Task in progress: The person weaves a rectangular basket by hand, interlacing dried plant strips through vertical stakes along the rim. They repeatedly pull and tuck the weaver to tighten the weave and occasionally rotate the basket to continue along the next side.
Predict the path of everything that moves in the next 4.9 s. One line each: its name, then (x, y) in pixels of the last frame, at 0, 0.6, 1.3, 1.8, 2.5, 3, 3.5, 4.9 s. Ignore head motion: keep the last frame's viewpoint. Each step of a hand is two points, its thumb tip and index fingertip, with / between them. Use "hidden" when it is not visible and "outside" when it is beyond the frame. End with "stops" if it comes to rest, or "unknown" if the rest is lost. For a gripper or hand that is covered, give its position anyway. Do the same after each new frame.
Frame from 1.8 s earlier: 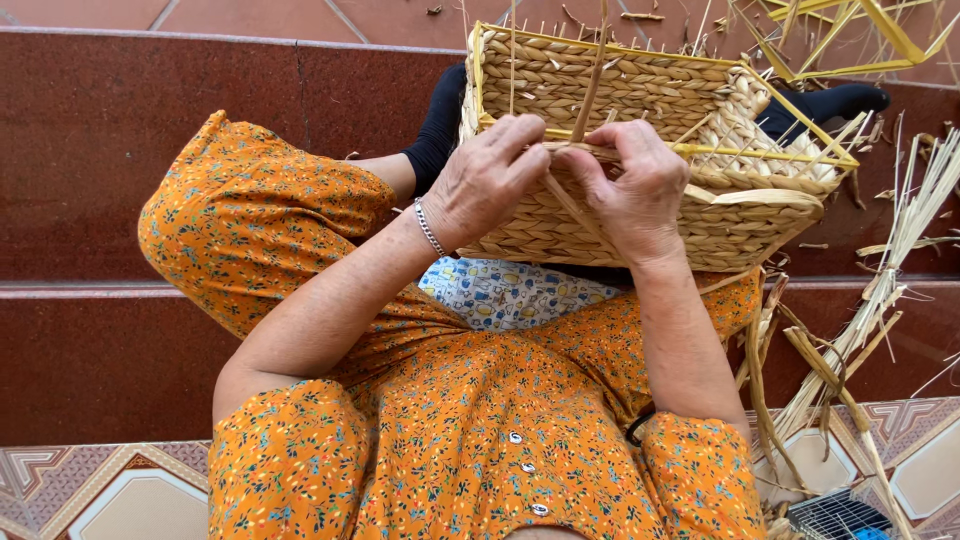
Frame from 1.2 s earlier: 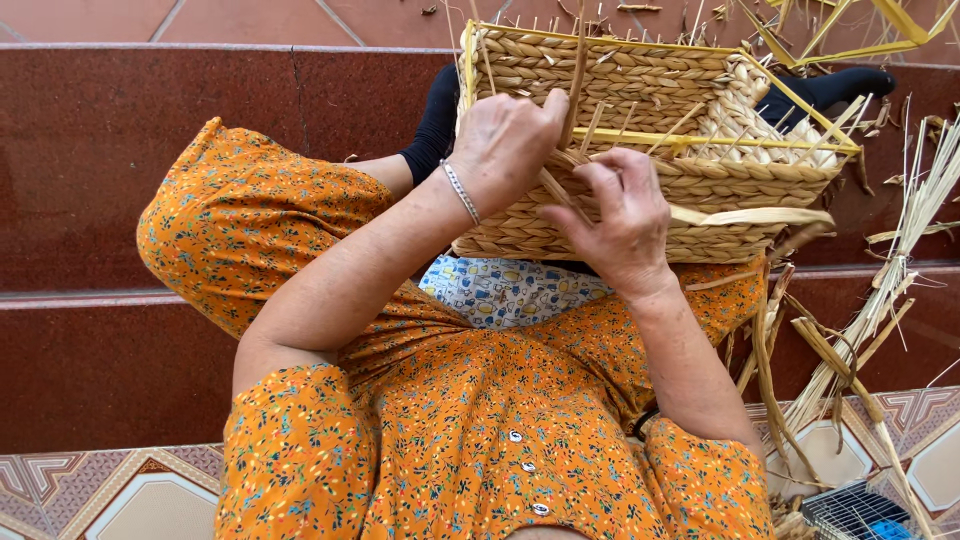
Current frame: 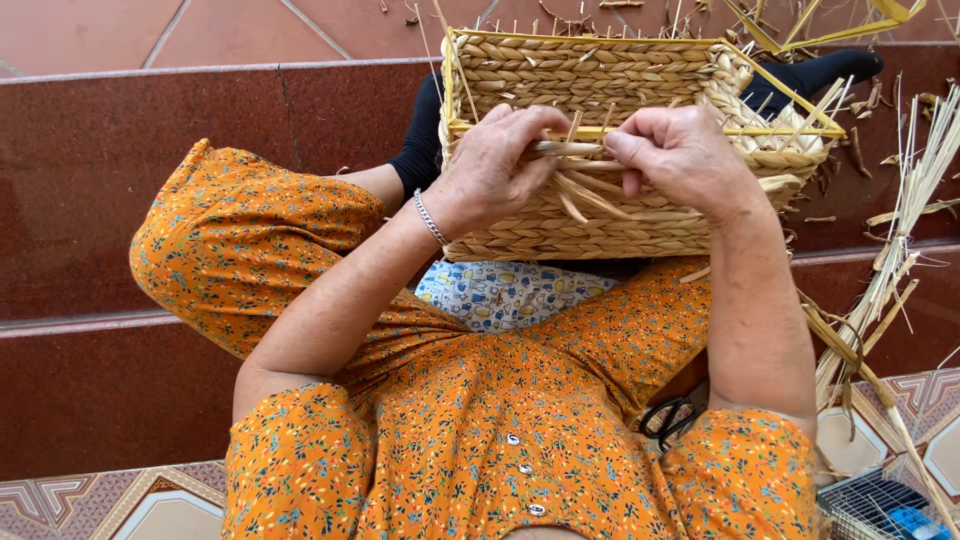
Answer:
rectangular woven basket: (630, 145) (631, 149) (628, 149) (632, 149) (629, 144) (628, 167) (551, 140) (631, 139)
long thin dried weaving strip: (593, 158) (562, 157) (587, 169) (598, 200) (633, 169) (671, 181) (634, 158) (710, 229)
long thick dried weaving strip: hidden hidden hidden hidden hidden hidden (861, 343) (783, 268)
short pale dried strip: (765, 183) (736, 196) (732, 202) (748, 165) (592, 194) (576, 190) (474, 161) (549, 198)
left hand: (550, 161)/(559, 131) (536, 144)/(524, 143) (539, 159)/(564, 131) (576, 165)/(575, 135) (553, 136)/(550, 107) (536, 129)/(528, 126) (439, 103)/(428, 104) (532, 157)/(529, 154)
right hand: (612, 139)/(615, 155) (574, 163)/(612, 171) (574, 188)/(586, 169) (596, 149)/(603, 141) (667, 185)/(683, 195) (815, 232)/(827, 237) (805, 311)/(805, 308) (563, 140)/(578, 139)

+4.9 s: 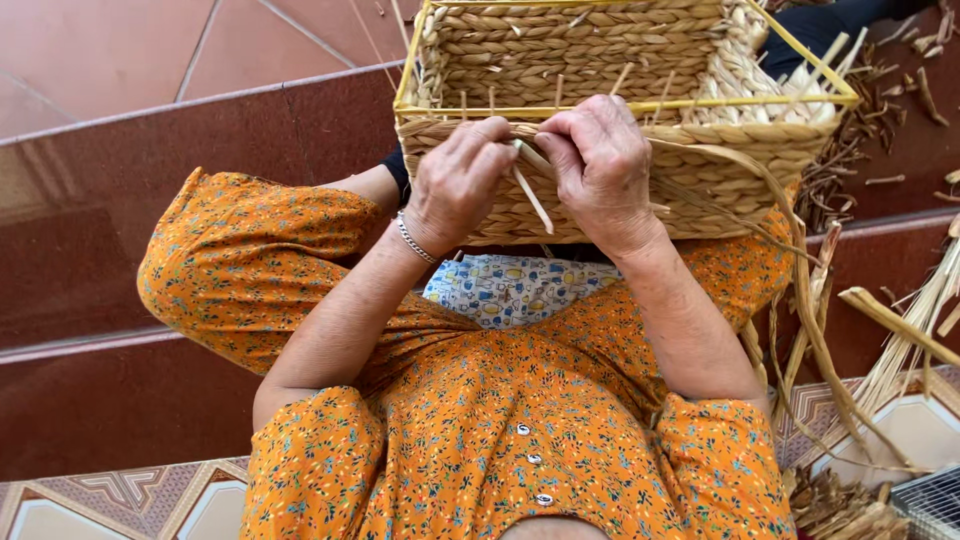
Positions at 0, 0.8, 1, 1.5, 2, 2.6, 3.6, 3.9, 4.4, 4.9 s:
rectangular woven basket: (607, 120) (602, 124) (601, 123) (597, 127) (600, 128) (610, 131) (610, 133) (604, 135) (609, 129) (591, 130)
long thin dried weaving strip: (705, 206) (693, 232) (695, 232) (693, 244) (633, 215) (591, 168) (660, 210) (677, 266) (745, 236) (736, 241)
long thick dried weaving strip: (792, 240) (781, 237) (784, 237) (775, 241) (783, 252) (797, 282) (812, 318) (805, 302) (804, 297) (779, 288)
short pale dried strip: (531, 192) (545, 196) (545, 193) (531, 150) (568, 140) (579, 156) (617, 135) (616, 142) (599, 174) (586, 199)
left hand: (510, 154)/(504, 151) (535, 129)/(541, 102) (540, 124)/(551, 110) (510, 168)/(553, 123) (550, 156)/(550, 124) (558, 123)/(564, 98) (594, 157)/(595, 124) (591, 151)/(606, 118) (573, 139)/(562, 140) (564, 128)/(557, 119)
right hand: (537, 132)/(551, 129) (542, 191)/(551, 151) (540, 195)/(553, 146) (546, 163)/(546, 146) (580, 137)/(597, 123) (591, 154)/(615, 156) (636, 134)/(642, 119) (637, 127)/(637, 126) (604, 151)/(639, 156) (596, 196)/(620, 175)

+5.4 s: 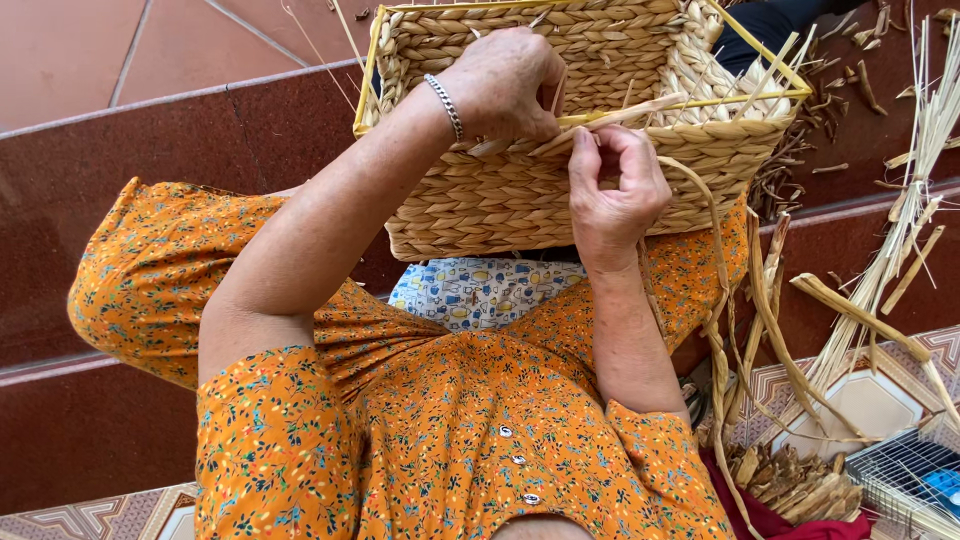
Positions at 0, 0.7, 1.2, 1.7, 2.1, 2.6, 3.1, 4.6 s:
rectangular woven basket: (570, 127) (572, 136) (587, 147) (588, 151) (584, 152) (585, 156) (584, 153) (569, 149)
long thick dried weaving strip: (717, 240) (720, 252) (738, 267) (740, 271) (738, 262) (767, 282) (773, 284) (771, 301)
short pale dried strip: (618, 117) (601, 104) (609, 123) hidden hidden hidden (589, 126) (632, 140)
left hand: (545, 128)/(541, 118) (562, 79)/(553, 93) (571, 173)/(568, 171) (556, 181)/(587, 175) (571, 173)/(565, 179) (585, 159)/(577, 172) (590, 144)/(574, 156) (591, 148)/(590, 171)
right hand: (581, 133)/(592, 138) (569, 151)/(581, 150) (553, 190)/(577, 177) (551, 191)/(566, 180) (571, 206)/(589, 192) (583, 204)/(593, 196) (558, 192)/(593, 190) (610, 179)/(617, 160)

